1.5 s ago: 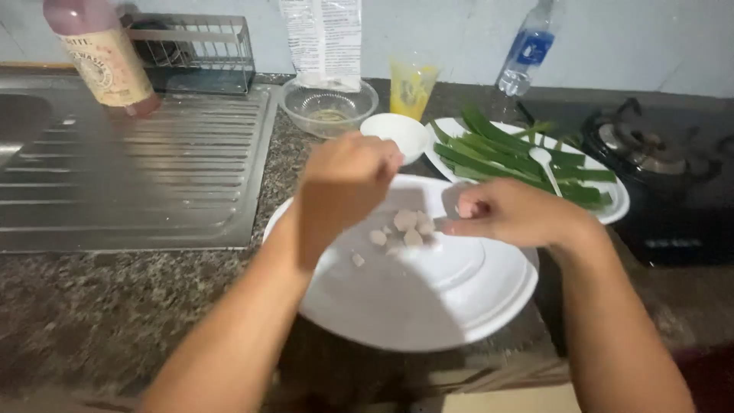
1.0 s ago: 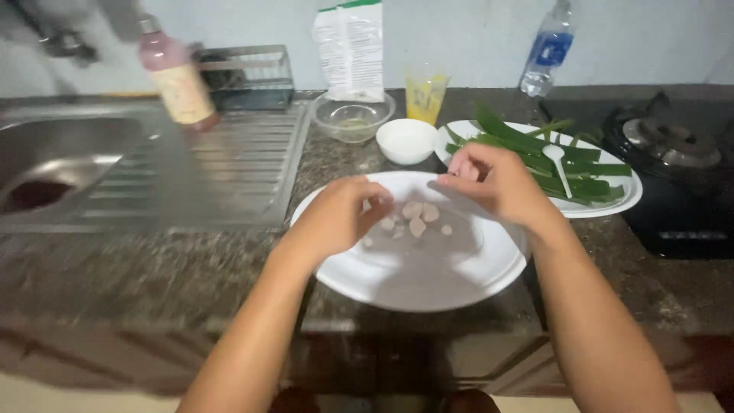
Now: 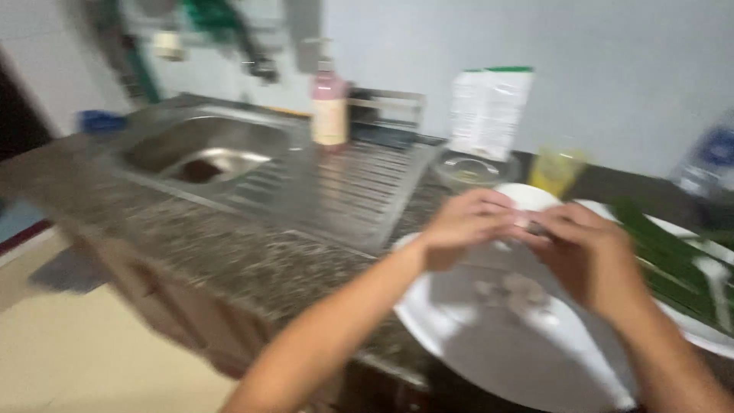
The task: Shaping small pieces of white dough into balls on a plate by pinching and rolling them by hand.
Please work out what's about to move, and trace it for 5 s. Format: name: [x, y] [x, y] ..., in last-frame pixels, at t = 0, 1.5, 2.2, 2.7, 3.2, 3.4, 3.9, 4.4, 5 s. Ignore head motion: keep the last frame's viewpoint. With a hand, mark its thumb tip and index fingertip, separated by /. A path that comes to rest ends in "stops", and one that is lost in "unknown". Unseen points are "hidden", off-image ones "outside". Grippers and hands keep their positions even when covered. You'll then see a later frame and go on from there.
small white dough piece: [522, 223] [542, 236] [532, 232] [536, 230] hidden hidden hidden hidden [529, 277]
left hand: [516, 220]/[512, 208] [530, 231]/[540, 231] [531, 229]/[545, 243] [531, 220]/[546, 228] [535, 227]/[545, 232] [531, 221]/[546, 231] [533, 223]/[549, 247] [529, 229]/[546, 243] [496, 235]/[506, 243]
right hand: [524, 254]/[522, 225] [533, 242]/[540, 231] [522, 242]/[526, 229] [528, 237]/[530, 222] [523, 240]/[521, 221] [514, 238]/[516, 216] [515, 242]/[515, 218] [513, 249]/[514, 221] [531, 288]/[516, 265]

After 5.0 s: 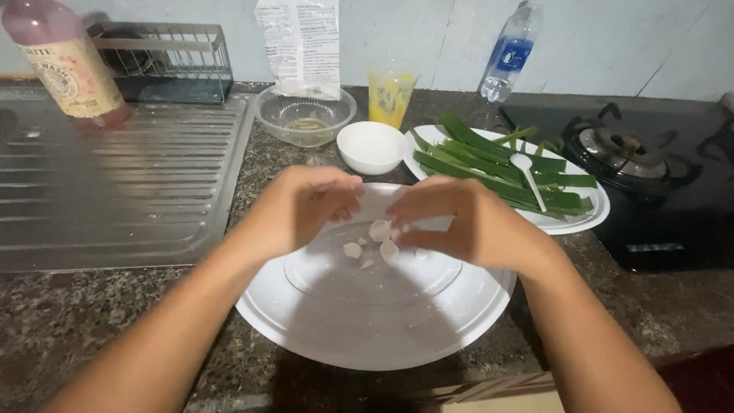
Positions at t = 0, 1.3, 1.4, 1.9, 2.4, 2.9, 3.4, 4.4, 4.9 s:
small white dough piece: [395, 234] [399, 271] stops
left hand: [354, 193]/[367, 199] [387, 199]/[397, 186] [386, 200]/[397, 188] [397, 201]/[408, 186] [395, 199]/[407, 183] [394, 199]/[409, 183] [400, 199]/[411, 185] [386, 189]/[412, 190] [389, 197]/[416, 190]
right hand: [400, 244]/[380, 223] [409, 193]/[404, 190] [409, 190]/[403, 190] [417, 189]/[407, 190] [414, 188]/[406, 191] [415, 187]/[406, 194] [417, 192]/[416, 198] [414, 190]/[411, 186] [419, 189]/[412, 197]

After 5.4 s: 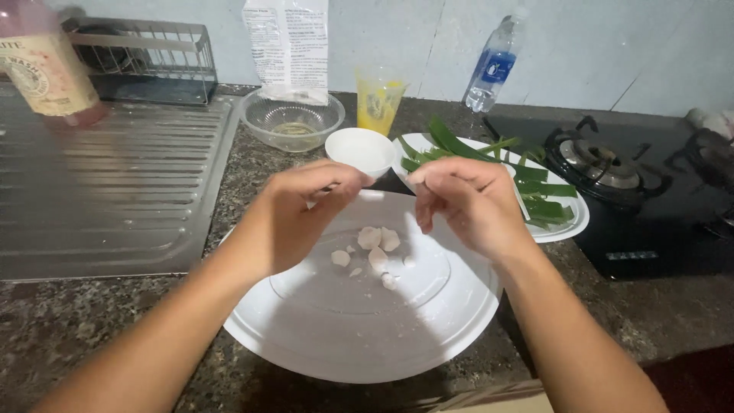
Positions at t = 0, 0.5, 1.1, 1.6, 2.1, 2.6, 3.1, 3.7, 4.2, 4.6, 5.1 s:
rounded white dough piece: [341, 258] [341, 258] [341, 258] [341, 258] [341, 258] [341, 258] [341, 258] [339, 250] [342, 222] [353, 186] [372, 195]
left hand: [354, 185]/[368, 200] [334, 191]/[350, 188] [397, 221]/[411, 227] [402, 239]/[409, 249] [397, 236]/[405, 250] [372, 224]/[381, 235] [341, 214]/[347, 228] [351, 260]/[345, 251] [340, 225]/[341, 224] [351, 186]/[368, 192] [372, 174]/[396, 203]
right hand: [426, 181]/[411, 182] [491, 187]/[476, 197] [423, 224]/[428, 236] [414, 247]/[416, 254] [411, 245]/[414, 258] [398, 220]/[394, 238] [413, 200]/[387, 210] [348, 249]/[349, 249] [381, 227]/[369, 220] [358, 220]/[357, 187] [355, 211]/[354, 181]

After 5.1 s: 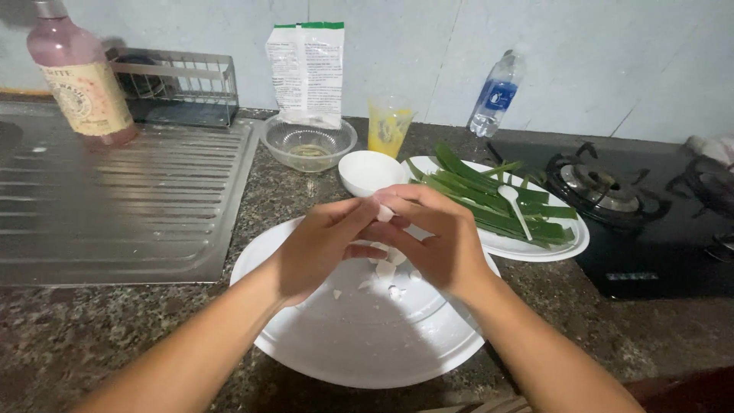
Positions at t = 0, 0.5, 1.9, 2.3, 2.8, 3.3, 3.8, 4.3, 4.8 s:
white plastic spoon: [516, 209] [516, 209] [516, 209] [516, 209] [516, 209] [513, 201] [511, 194] [432, 106] [379, 131]
rounded white dough piece: [384, 213] [389, 214] [388, 217] [387, 216] [355, 183] [335, 179] [340, 187] [339, 196] [338, 207]
left hand: [385, 194]/[405, 221] [390, 209]/[407, 211] [388, 210]/[404, 216] [380, 208]/[405, 219] [342, 182]/[361, 177] [328, 178]/[335, 168] [333, 181]/[340, 175] [332, 186]/[344, 186] [345, 217]/[349, 204]
right hand: [368, 227]/[367, 200] [380, 230]/[380, 203] [386, 233]/[381, 202] [384, 229]/[383, 196] [415, 193]/[410, 169] [509, 209]/[524, 207] [517, 204]/[524, 208] [432, 139]/[436, 129] [376, 145]/[377, 140]

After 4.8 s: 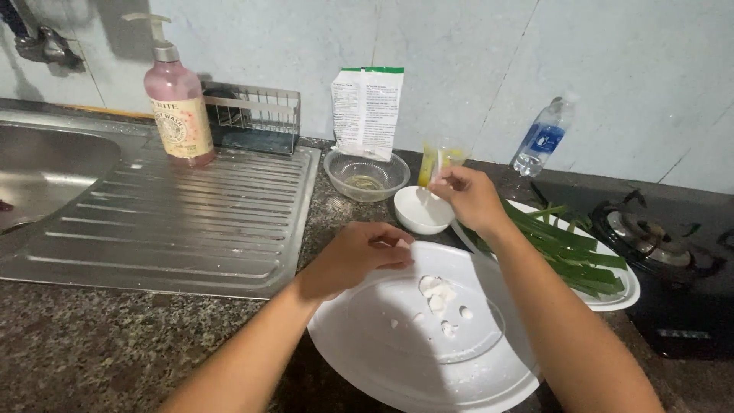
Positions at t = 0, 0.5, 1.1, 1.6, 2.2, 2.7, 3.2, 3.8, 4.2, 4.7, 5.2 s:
white plastic spoon: [437, 174] [438, 182] [466, 186] [481, 211] [483, 221] [485, 214] [578, 190] [572, 222] [568, 243] stops
rounded white dough piece: [406, 247] [405, 258] [407, 244] [422, 243] [428, 244] [428, 247] [422, 243] [426, 246] [428, 253] stops
left hand: [412, 256]/[411, 243] [409, 270]/[409, 255] [413, 259]/[413, 240] [423, 256]/[424, 238] [428, 255]/[430, 238] [427, 262]/[428, 240] [426, 254]/[422, 232] [423, 249]/[427, 240] [425, 258]/[429, 248] stops
right hand: [433, 186]/[434, 182] [438, 199]/[439, 199] [463, 192]/[468, 189] [478, 216]/[481, 214] [480, 221]/[480, 220] [484, 215]/[486, 216] [561, 196]/[570, 199] [504, 243]/[491, 232] [487, 250]/[481, 242] [484, 253]/[481, 251] [488, 243]/[488, 242]

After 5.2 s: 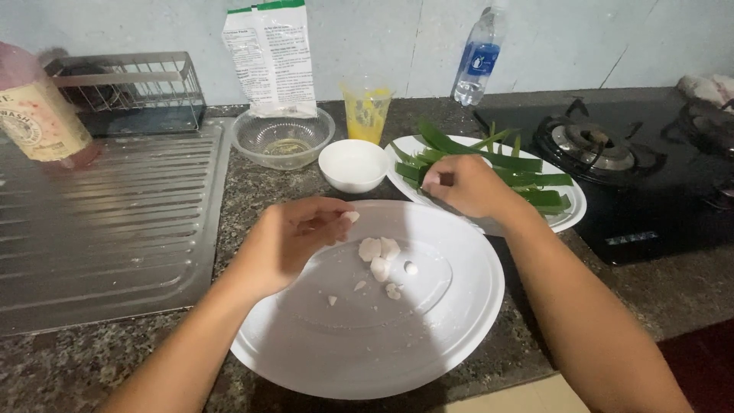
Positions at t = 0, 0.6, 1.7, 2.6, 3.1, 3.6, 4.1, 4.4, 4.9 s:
rounded white dough piece: [351, 216] [365, 223] [361, 213] [364, 222] [359, 212] [366, 211] [371, 219] stops
left hand: [346, 225]/[353, 211] [363, 226]/[372, 213] [351, 203]/[370, 206] [368, 208]/[384, 210] [356, 200]/[370, 209] [361, 200]/[380, 217] [368, 206]/[384, 208] [359, 208]/[379, 211] [360, 212]/[380, 216]
right hand: [425, 187]/[426, 185] [384, 216]/[372, 210] [355, 225]/[357, 204] [356, 233]/[358, 214] [355, 232]/[351, 202] [362, 223]/[355, 200] [362, 230]/[354, 205] [368, 225]/[351, 204] [366, 219]/[353, 201]

